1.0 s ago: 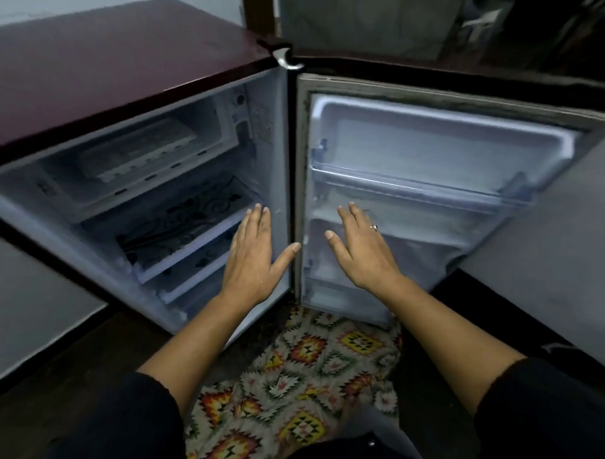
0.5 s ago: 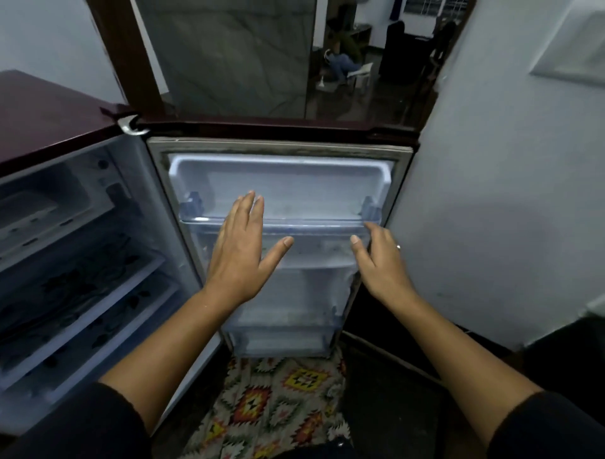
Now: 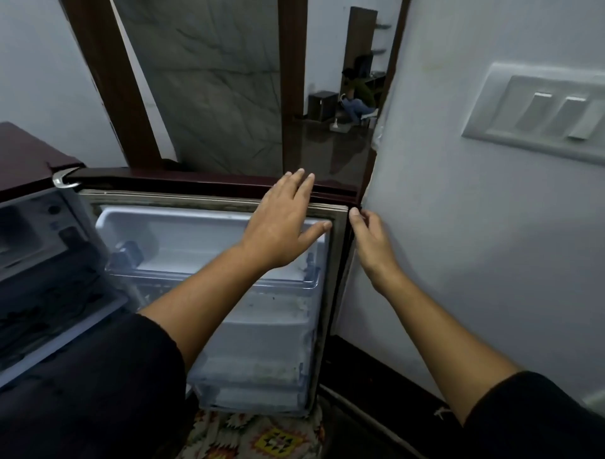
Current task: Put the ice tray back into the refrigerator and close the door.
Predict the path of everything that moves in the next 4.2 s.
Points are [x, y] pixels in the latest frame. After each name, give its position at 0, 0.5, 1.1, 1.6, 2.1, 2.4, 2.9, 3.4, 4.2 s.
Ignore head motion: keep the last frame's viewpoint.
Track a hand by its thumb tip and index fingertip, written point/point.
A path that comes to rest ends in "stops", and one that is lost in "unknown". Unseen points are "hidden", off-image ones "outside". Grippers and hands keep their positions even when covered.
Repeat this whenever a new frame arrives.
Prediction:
maroon refrigerator door: [232, 284] [246, 292] [214, 358] [95, 448] outside outside [0, 339] outside [7, 335]
left hand: [329, 220]/[308, 173] [335, 237]/[307, 190] [284, 362]/[253, 277] outside outside outside outside outside outside
right hand: [351, 209]/[357, 209] [354, 218]/[350, 217] [346, 263]/[329, 277] [92, 447]/[129, 450] outside outside outside outside outside

